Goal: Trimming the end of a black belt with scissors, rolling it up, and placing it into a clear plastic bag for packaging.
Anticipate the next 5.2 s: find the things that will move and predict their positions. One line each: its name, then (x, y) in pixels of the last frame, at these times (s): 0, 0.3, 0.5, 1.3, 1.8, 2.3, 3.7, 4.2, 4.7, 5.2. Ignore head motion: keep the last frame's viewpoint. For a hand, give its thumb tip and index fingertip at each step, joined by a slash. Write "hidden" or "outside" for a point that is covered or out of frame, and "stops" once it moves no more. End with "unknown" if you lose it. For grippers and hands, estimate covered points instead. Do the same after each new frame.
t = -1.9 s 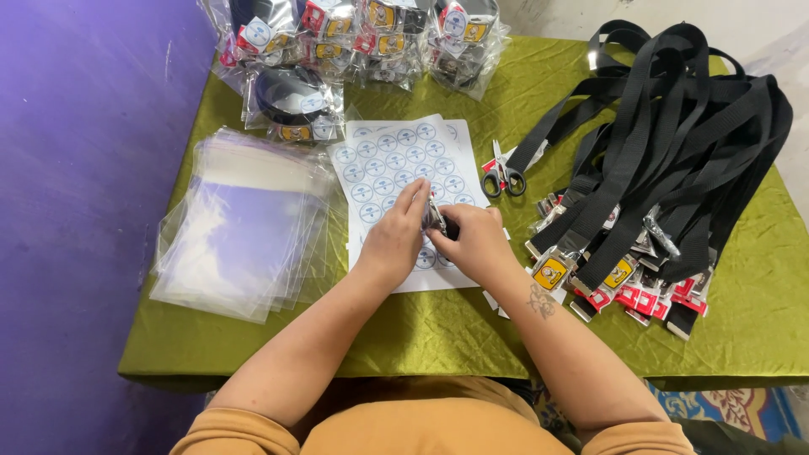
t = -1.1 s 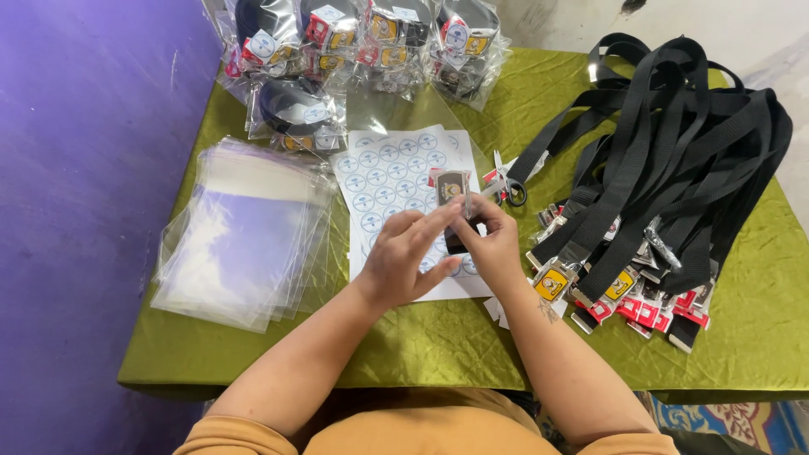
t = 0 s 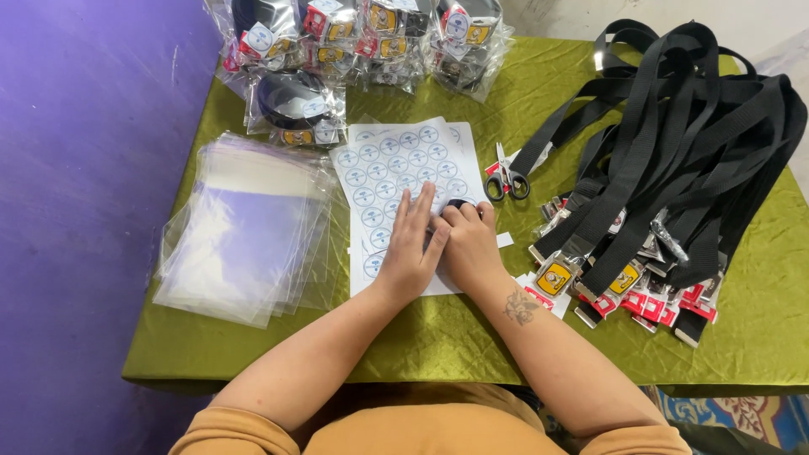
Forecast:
rolled black belt with buckle and red tag: (453, 212) (440, 213) (444, 213) (437, 208) (433, 217) (430, 211) (427, 201) (422, 202) (421, 205) (423, 194)
clear plastic bag: (402, 158) (401, 159) (400, 159) (404, 154) (404, 157) (398, 162) (395, 155) (392, 155) (396, 153) (398, 139)
left hand: (448, 229)/(434, 188) (450, 230)/(422, 182) (437, 222)/(401, 174) (431, 203)/(417, 186) (422, 198)/(422, 190) (406, 196)/(405, 196) (416, 194)/(398, 166) (392, 184)/(386, 172) (397, 192)/(389, 168) (414, 200)/(402, 172)
right hand: (432, 231)/(434, 222) (435, 229)/(449, 192) (432, 231)/(432, 197) (431, 222)/(451, 183) (419, 229)/(458, 178) (418, 233)/(442, 190) (433, 228)/(460, 184) (427, 232)/(450, 188) stops

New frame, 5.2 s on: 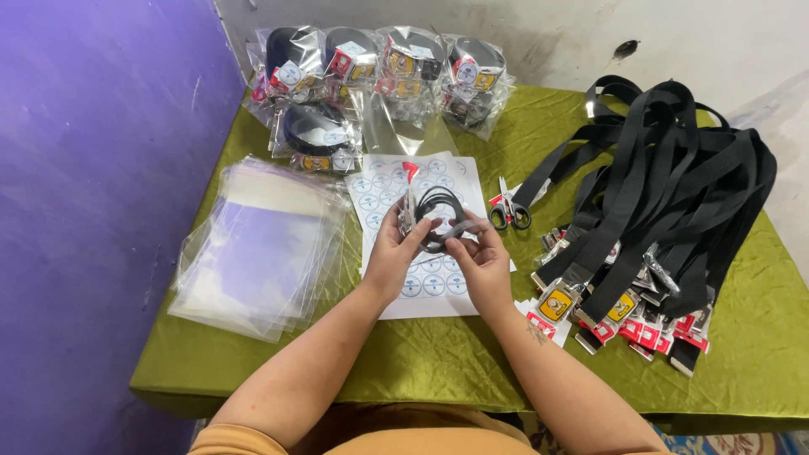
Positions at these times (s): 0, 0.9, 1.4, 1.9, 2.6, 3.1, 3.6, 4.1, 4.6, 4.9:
clear plastic bag: (415, 167) (418, 168) (435, 160) (432, 172) (433, 180) (430, 193) (436, 195) (433, 207) (441, 224) (445, 228)
left hand: (427, 222)/(416, 197) (430, 224)/(421, 197) (429, 228)/(419, 198) (443, 236)/(421, 198) (461, 247)/(455, 232) (424, 223)/(416, 202) (443, 241)/(417, 198) (417, 220)/(396, 191) (446, 249)/(429, 217) (416, 219)/(425, 219)
right hand: (450, 242)/(464, 217) (437, 248)/(444, 237) (438, 253)/(442, 242) (435, 253)/(436, 242) (446, 245)/(445, 232) (442, 246)/(444, 231) (442, 251)/(441, 241) (434, 250)/(438, 235) stops

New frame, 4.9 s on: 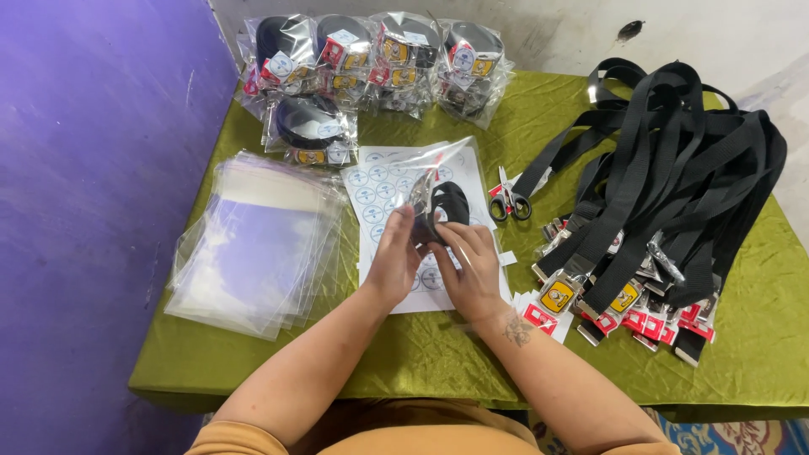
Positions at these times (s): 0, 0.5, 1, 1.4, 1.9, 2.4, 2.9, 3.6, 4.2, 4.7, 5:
rolled black belt with buckle and red tag: (441, 210) (430, 208) (431, 211) (423, 222) (428, 219) (423, 219) (421, 225) (419, 224) (414, 217) (455, 206) (435, 214)
clear plastic bag: (441, 221) (444, 229) (443, 231) (440, 240) (443, 238) (442, 239) (441, 240) (439, 243) (444, 239) (500, 206) (482, 201)
left hand: (412, 214)/(421, 213) (415, 208)/(417, 200) (426, 231)/(400, 199) (387, 203)/(389, 188) (404, 221)/(388, 198) (390, 203)/(392, 192) (377, 207)/(388, 184) (377, 195)/(389, 176) (383, 194)/(379, 184) (415, 220)/(425, 192) (415, 217)/(417, 194)
right hand: (431, 242)/(434, 226) (429, 243)/(431, 217) (431, 243)/(433, 230) (416, 253)/(418, 233) (422, 248)/(425, 232) (420, 249)/(420, 229) (416, 254)/(420, 240) (424, 253)/(415, 239) (435, 241)/(447, 219) (483, 207)/(480, 187) (503, 184)/(492, 172)

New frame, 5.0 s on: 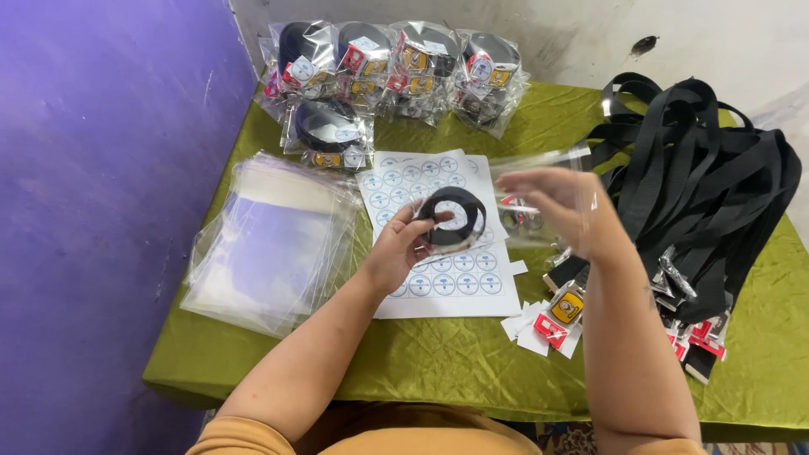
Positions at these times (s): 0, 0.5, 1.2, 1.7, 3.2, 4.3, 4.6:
rolled black belt with buckle and red tag: (450, 220) (443, 193) (440, 218) (436, 212) (432, 196) (426, 220) (425, 219)
clear plastic bag: (499, 209) (486, 144) (433, 158) (446, 157) (485, 164) (463, 224) (462, 218)
left hand: (431, 223)/(433, 199) (402, 202)/(401, 176) (424, 210)/(426, 190) (409, 199)/(415, 187) (402, 196)/(423, 203) (403, 214)/(389, 198) (387, 201)/(386, 189)
right hand: (522, 193)/(511, 181) (513, 164)/(503, 165) (472, 226)/(472, 200) (488, 211)/(471, 199) (517, 205)/(502, 197) (510, 220)/(512, 206) (553, 205)/(553, 192)

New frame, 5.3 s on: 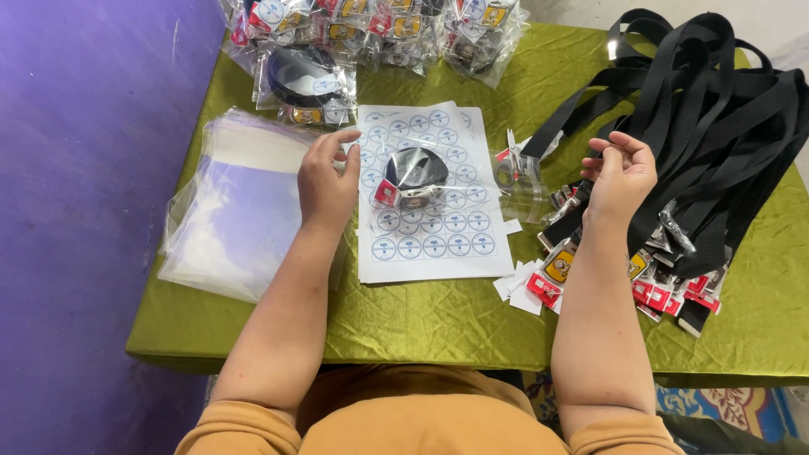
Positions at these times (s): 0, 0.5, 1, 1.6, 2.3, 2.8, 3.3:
rolled black belt with buckle and red tag: (415, 177) (415, 177) (415, 177) (423, 178) (414, 214) stops
clear plastic bag: (455, 181) (455, 181) (455, 181) (458, 179) (458, 212) stops
left hand: (355, 147)/(358, 137) (344, 144)/(346, 134) (355, 160)/(355, 146) (411, 184)/(393, 152) (394, 210)/(378, 168) (366, 194)/(347, 170) (371, 192)/(345, 167)
right hand: (606, 151)/(609, 138) (557, 165)/(552, 160) (533, 169)/(543, 150) (526, 159)/(536, 145) (544, 206)/(541, 180) (548, 184)/(541, 178) (530, 176)/(534, 182)

